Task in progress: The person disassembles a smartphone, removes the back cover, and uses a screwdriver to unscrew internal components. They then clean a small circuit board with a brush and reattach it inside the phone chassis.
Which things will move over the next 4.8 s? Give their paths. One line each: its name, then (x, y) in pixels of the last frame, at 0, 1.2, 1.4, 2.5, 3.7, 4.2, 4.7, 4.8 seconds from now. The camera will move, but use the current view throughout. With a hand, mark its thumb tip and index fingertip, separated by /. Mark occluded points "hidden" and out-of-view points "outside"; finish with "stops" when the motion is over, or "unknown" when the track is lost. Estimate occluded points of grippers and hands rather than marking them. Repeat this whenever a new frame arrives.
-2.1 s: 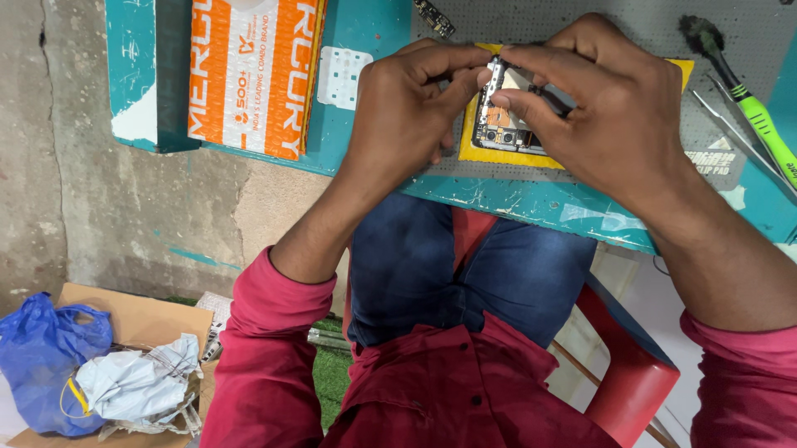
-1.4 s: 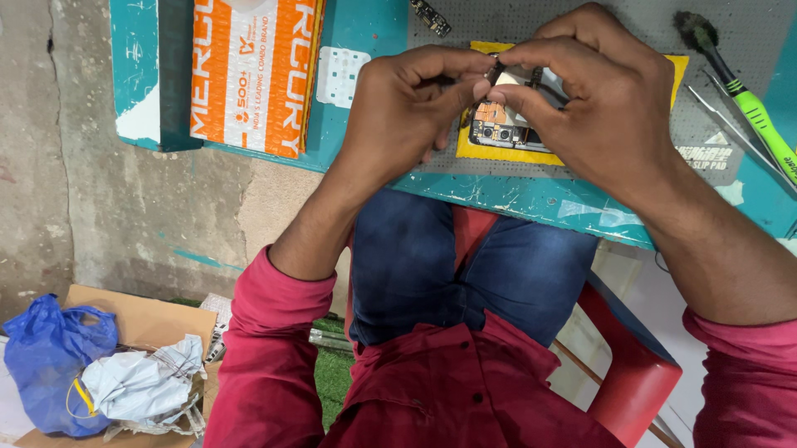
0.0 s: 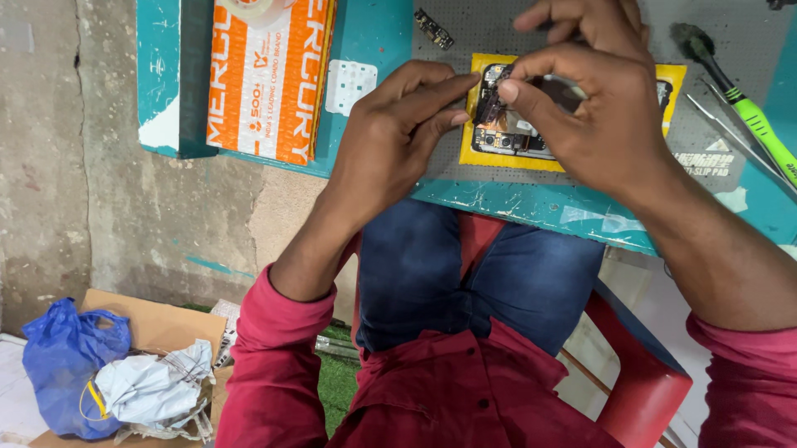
left hand: (463, 121)/(476, 76) (467, 131)/(483, 75) (465, 133)/(481, 77) (472, 140)/(493, 80) (494, 129)/(501, 77) (494, 135)/(497, 63) (489, 139)/(490, 60) (488, 134)/(490, 60)
right hand: (505, 91)/(515, 80) (522, 79)/(531, 75) (505, 87)/(514, 78) (505, 94)/(511, 89) (513, 81)/(517, 40) (509, 85)/(513, 63) (501, 104)/(511, 67) (498, 104)/(515, 68)

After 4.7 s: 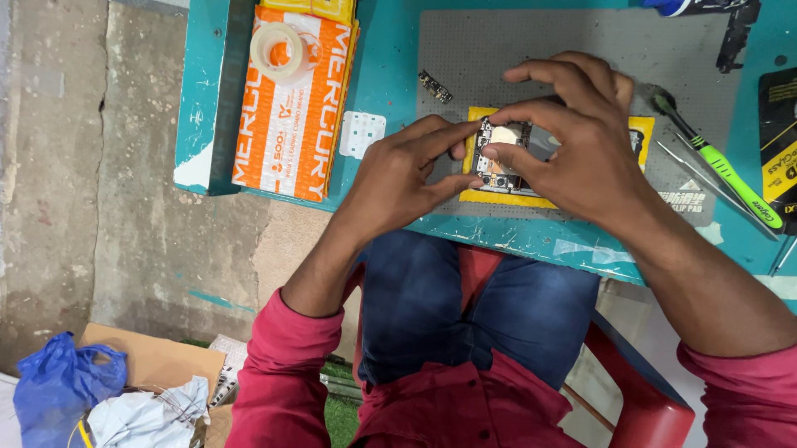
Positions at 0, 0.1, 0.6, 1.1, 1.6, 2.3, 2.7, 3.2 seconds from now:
small silver metal bracket: (484, 146) (483, 145) (482, 153) (485, 156) (484, 160) (476, 163) (472, 156) (471, 153)
left hand: (479, 187)/(479, 120) (478, 182)/(479, 120) (471, 180)/(484, 128) (472, 182)/(488, 130) (473, 178)/(483, 144) (460, 181)/(476, 139) (464, 184)/(472, 112) (465, 183)/(465, 124)
right hand: (489, 157)/(497, 126) (487, 157)/(501, 127) (490, 158)/(497, 130) (494, 156)/(501, 133) (499, 157)/(499, 130) (497, 161)/(507, 136) (494, 160)/(495, 130) (499, 153)/(486, 145)

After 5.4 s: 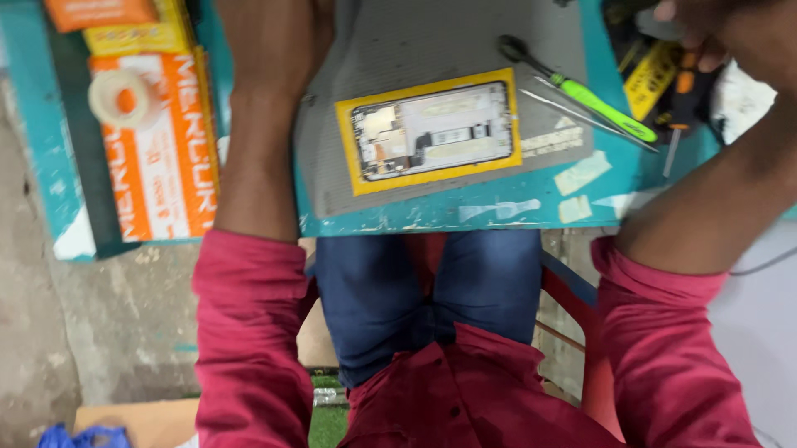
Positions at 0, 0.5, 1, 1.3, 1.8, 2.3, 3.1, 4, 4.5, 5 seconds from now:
black and orange screwdriver: (684, 95) (682, 109) (635, 108) (602, 106) (533, 103) (550, 165) (563, 213) (522, 228) (462, 196) (441, 166)
right hand: (640, 53)/(658, 26) (665, 72)/(687, 37) (665, 57)/(692, 11) (690, 75)/(713, 21) (518, 145)/(585, 34) (503, 189)/(539, 153) (525, 214)/(520, 177) (517, 231)/(489, 196) (436, 207)/(509, 209) (421, 167)/(483, 181)

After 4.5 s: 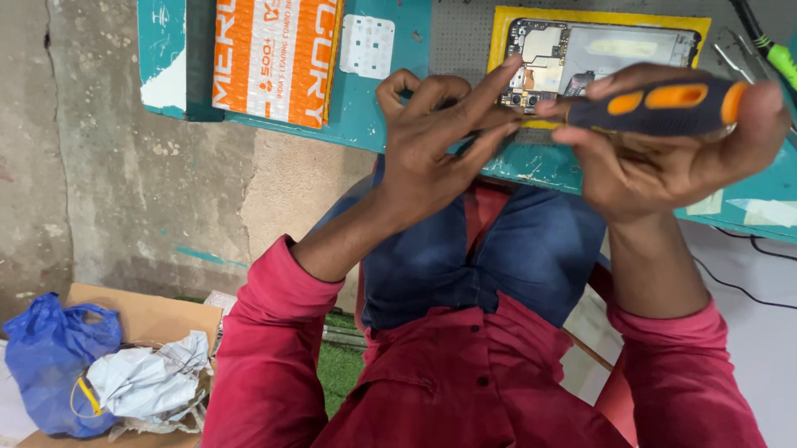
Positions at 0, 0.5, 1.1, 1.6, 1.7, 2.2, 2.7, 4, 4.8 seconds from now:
black and orange screwdriver: (639, 107) (620, 70) (596, 73) (582, 73) (580, 73) (592, 66) (594, 67) (547, 65) (545, 34)
left hand: (511, 128)/(506, 60) (454, 116)/(481, 43) (455, 116)/(479, 47) (449, 119)/(470, 43) (449, 117)/(468, 41) (437, 107)/(435, 34) (445, 115)/(442, 29) (446, 103)/(454, 35) (446, 100)/(452, 34)
right hand: (565, 131)/(747, 110) (558, 84)/(726, 70) (542, 88)/(700, 58) (533, 86)/(669, 56) (532, 86)/(671, 52) (540, 84)/(690, 40) (542, 84)/(691, 45) (500, 101)/(555, 14) (506, 76)/outside

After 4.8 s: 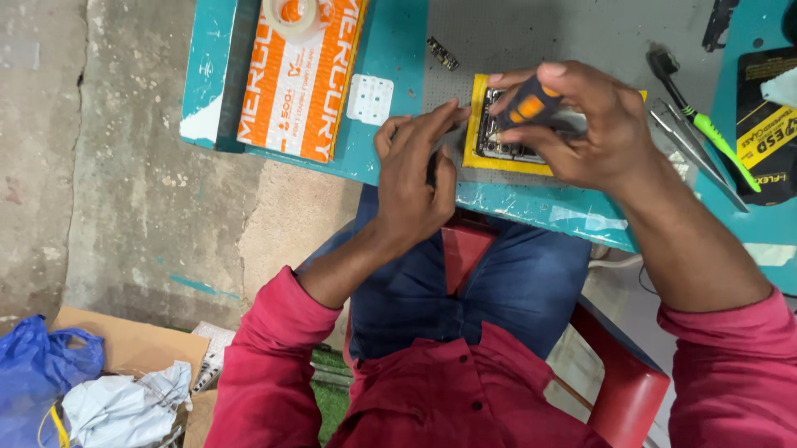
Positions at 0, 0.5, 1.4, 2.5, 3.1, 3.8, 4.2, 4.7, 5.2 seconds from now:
black and orange screwdriver: (523, 107) (518, 118) (522, 100) (539, 98) (540, 101) (522, 105) (522, 103) (508, 110) (504, 116)
left hand: (441, 152)/(449, 100) (448, 151)/(455, 109) (447, 146)/(457, 110) (456, 150)/(474, 119) (459, 155)/(482, 127) (452, 161)/(477, 117) (453, 162)/(468, 103) (452, 161)/(462, 100) (450, 150)/(467, 94)
right hand: (492, 136)/(535, 61) (486, 154)/(532, 88) (495, 133)/(545, 65) (507, 136)/(559, 63) (504, 148)/(555, 76) (496, 142)/(542, 75) (504, 139)/(538, 74) (502, 121)/(526, 78) (484, 142)/(523, 98)

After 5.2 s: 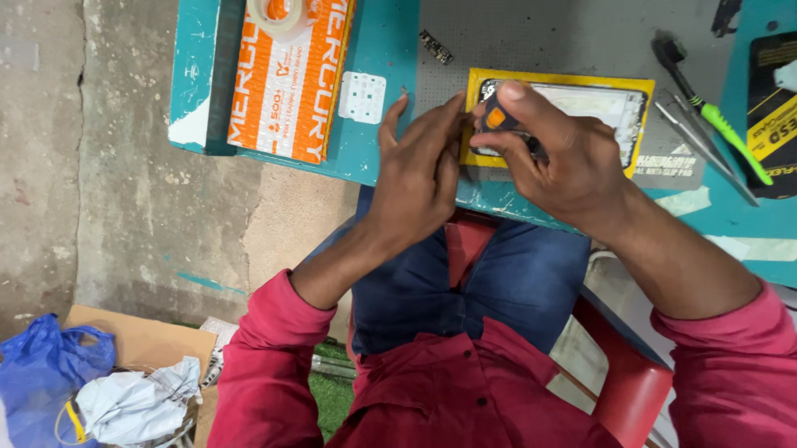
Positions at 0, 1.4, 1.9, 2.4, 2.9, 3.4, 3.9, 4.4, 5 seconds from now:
black and orange screwdriver: (498, 116) (737, 3) outside (755, 6) (690, 48) (627, 80) (622, 105) (619, 116) (628, 118)
right hand: (480, 142)/(514, 98) (641, 28)/outside (645, 20)/outside (656, 27)/outside (601, 72)/(796, 35) (568, 103)/(736, 48) (556, 126)/(722, 85) (563, 131)/(721, 98) (562, 136)/(697, 104)

